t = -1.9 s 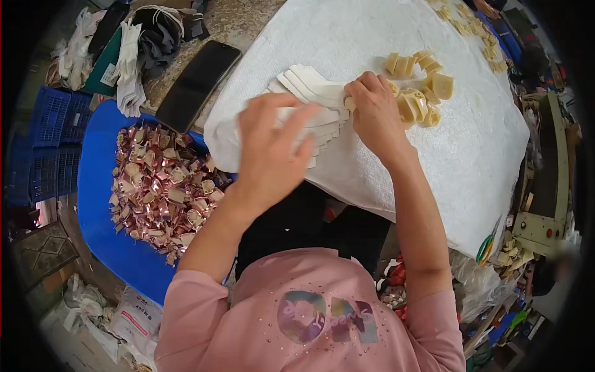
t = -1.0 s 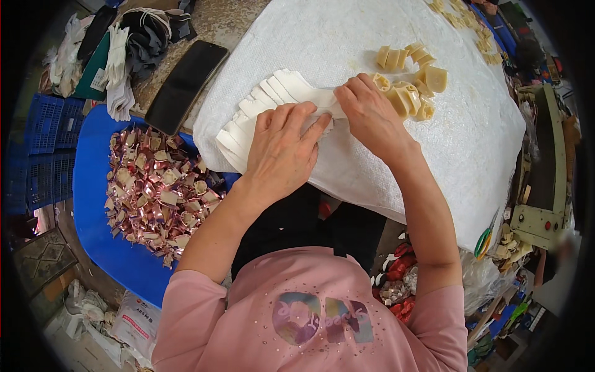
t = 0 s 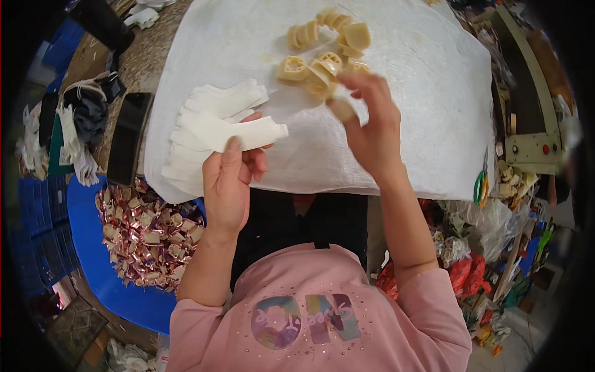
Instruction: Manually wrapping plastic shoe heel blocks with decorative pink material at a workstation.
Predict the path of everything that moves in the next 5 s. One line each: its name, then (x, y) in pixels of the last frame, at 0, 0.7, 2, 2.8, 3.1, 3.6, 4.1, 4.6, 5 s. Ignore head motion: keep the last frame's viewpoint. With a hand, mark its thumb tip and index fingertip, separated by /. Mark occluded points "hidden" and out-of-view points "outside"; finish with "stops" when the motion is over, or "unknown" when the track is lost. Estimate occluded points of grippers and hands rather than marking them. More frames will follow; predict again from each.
curved white-backed pink strip: (237, 133) (287, 133) (330, 120) (294, 146) (294, 165) (296, 174) (303, 164) (313, 171) (315, 183)
beige plastic heel block: hidden hidden hidden (387, 142) (342, 181) (328, 191) (324, 174) (322, 174) (325, 187)
beige plastic heel block: hidden (354, 89) (328, 78) stops
left hand: (233, 136)/(257, 117) (294, 137)/(311, 123) (343, 132)/(352, 127) (302, 155)/(309, 132) (290, 165)/(311, 147) (298, 182)/(322, 160) (283, 173)/(291, 152) (303, 186)/(309, 165) (316, 197)/(315, 173)
right hand: (343, 109)/(340, 81) (368, 141)/(363, 111) (370, 136)/(363, 120) (388, 152)/(395, 131) (342, 188)/(360, 169) (331, 188)/(347, 182) (333, 184)/(338, 173) (333, 191)/(328, 184) (329, 199)/(325, 188)

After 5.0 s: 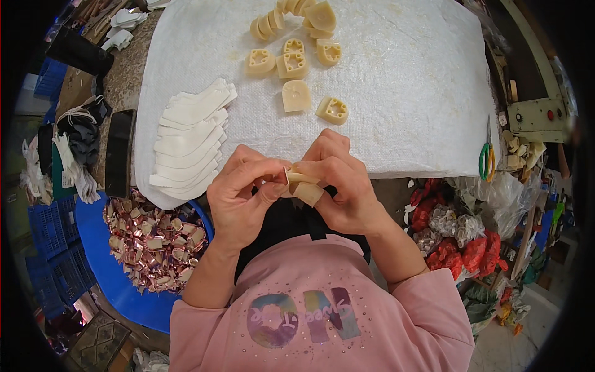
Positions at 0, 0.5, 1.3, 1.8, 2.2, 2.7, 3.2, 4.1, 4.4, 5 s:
curved white-backed pink strip: (285, 175) (294, 180) (276, 145) (304, 173) (292, 162) (297, 181) (292, 174) (295, 174) (286, 180) (288, 177)
beige plastic heel block: (297, 178) (297, 182) (260, 164) (300, 186) (293, 170) (291, 192) (294, 181) (304, 174) (299, 181) (309, 199)
left hand: (288, 189)/(284, 164) (297, 180)/(287, 174) (251, 179)/(252, 177) (287, 194)/(290, 192) (282, 180)/(284, 181) (295, 195)/(281, 204) (291, 182)/(283, 175) (298, 189)/(297, 187) (289, 184)/(292, 139) (284, 195)/(291, 137)
right hand: (305, 189)/(294, 178) (316, 192)/(304, 185) (300, 191)/(305, 174) (332, 178)/(313, 169) (306, 171)/(294, 158) (298, 195)/(287, 156) (302, 188)/(288, 166) (309, 182)/(300, 150) (300, 192)/(301, 156) (292, 167)/(285, 170)

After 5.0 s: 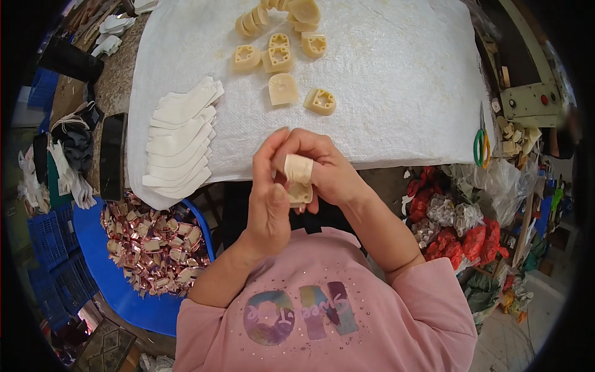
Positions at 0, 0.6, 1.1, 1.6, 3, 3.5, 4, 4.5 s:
curved white-backed pink strip: (276, 169) (278, 165) (251, 163) (273, 191) (276, 189) (117, 223) hidden hidden
beige plastic heel block: (298, 191) (281, 177) (267, 163) (280, 173) (268, 169) (118, 233) hidden hidden
left hand: (271, 186)/(279, 129) (263, 166)/(260, 132) (223, 170)/(243, 121) (286, 188)/(273, 152) (278, 168)/(253, 155) (126, 231)/(107, 229) (152, 174)/(141, 158) (183, 142)/(178, 132)
right hand: (281, 159)/(274, 163) (287, 173)/(264, 155) (287, 154)/(279, 132) (296, 146)/(285, 150) (278, 148)/(263, 148) (237, 122)/(222, 106) (213, 93)/(194, 86) (181, 111)/(176, 105)

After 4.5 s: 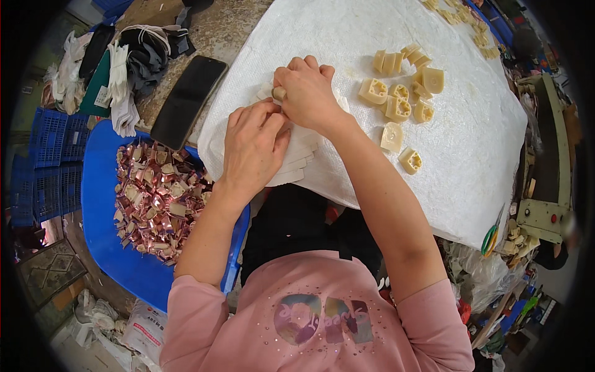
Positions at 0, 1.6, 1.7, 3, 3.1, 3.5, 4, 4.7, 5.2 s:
curved white-backed pink strip: hidden (348, 168) (350, 169) (364, 183) (360, 186) (363, 187) (371, 208) (376, 172) (385, 201)
beige plastic heel block: (410, 161) (428, 173) (427, 174) (388, 194) (381, 189) (376, 190) (382, 207) (368, 188) (380, 215)
left hand: (283, 131)/(285, 120) (343, 168)/(356, 157) (342, 169)/(356, 158) (350, 180)/(358, 167) (356, 187)/(359, 179) (361, 196)/(367, 182) (373, 212)/(369, 202) (350, 198)/(358, 201) (360, 220)/(370, 219)
right hand: (283, 97)/(280, 89) (428, 181)/(434, 164) (426, 183)/(432, 165) (383, 202)/(396, 195) (379, 204)/(386, 196) (369, 205)/(374, 199) (374, 215)/(379, 208) (376, 210)/(387, 197) (405, 211)/(390, 198)

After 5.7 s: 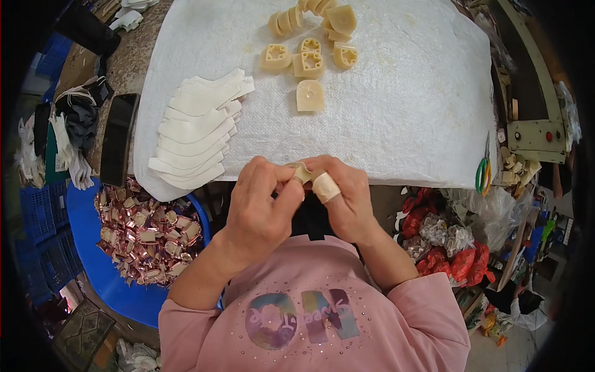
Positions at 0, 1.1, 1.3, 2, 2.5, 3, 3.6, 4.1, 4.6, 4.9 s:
curved white-backed pink strip: (303, 165) (300, 168) (300, 167) (300, 185) (293, 171) (303, 176) (277, 164) (299, 168) (291, 195) (303, 207)
beige plastic heel block: (300, 173) (305, 177) (305, 174) (316, 167) (303, 187) (304, 187) (291, 168) (304, 163) (298, 181) (305, 188)
left hand: (291, 187)/(292, 187) (300, 180)/(295, 173) (305, 178)/(297, 171) (298, 197)/(298, 153) (287, 181)/(292, 138) (289, 175)/(290, 142) (251, 156)/(283, 127) (319, 190)/(291, 136) (301, 189)/(301, 159) (314, 192)/(300, 168)
right hand: (318, 176)/(304, 165) (310, 174)/(307, 162) (309, 176)/(310, 163) (319, 188)/(317, 137) (306, 179)/(298, 156) (303, 181)/(284, 169) (309, 163)/(285, 144) (312, 164)/(309, 152) (308, 165)/(310, 167) (320, 167)/(304, 169)

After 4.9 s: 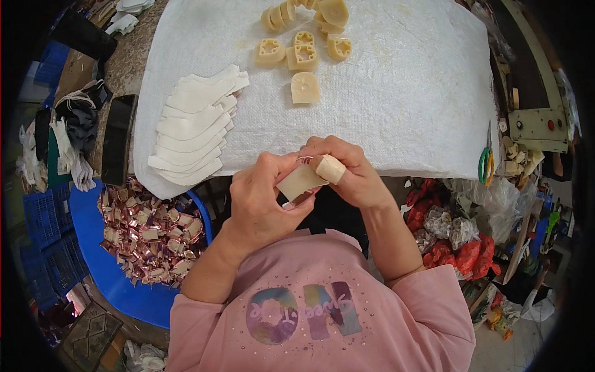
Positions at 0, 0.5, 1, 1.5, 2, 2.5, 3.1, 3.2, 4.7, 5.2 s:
curved white-backed pink strip: (299, 199) (297, 193) (240, 160) (114, 238) hidden hidden hidden hidden hidden hidden
beige plastic heel block: (301, 180) (294, 171) (227, 170) (106, 239) hidden hidden hidden hidden hidden hidden
curved white-backed pink strip: hidden hidden hidden hidden (196, 128) (207, 61) (237, 160) (237, 160) (233, 144) (257, 137)
beige plastic heel block: (305, 88) (305, 88) (305, 88) (305, 88) (305, 88) (305, 88) (305, 88) (305, 88) (305, 88) (300, 76)
left hand: (311, 184)/(295, 160) (309, 171)/(282, 156) (238, 171)/(211, 155) (113, 227)/(93, 228) (215, 157)/(214, 144) (217, 158)/(214, 137) (225, 160)/(252, 142) (225, 159)/(253, 142) (225, 143)/(246, 127) (247, 138)/(261, 121)
right hand: (315, 158)/(300, 161) (308, 153)/(288, 146) (279, 142)/(265, 128) (239, 114)/(216, 106) (226, 118)/(225, 116) (251, 87)/(240, 74) (378, 234)/(376, 229) (376, 248)/(374, 244) (380, 256)/(377, 251) (318, 106)/(291, 93)

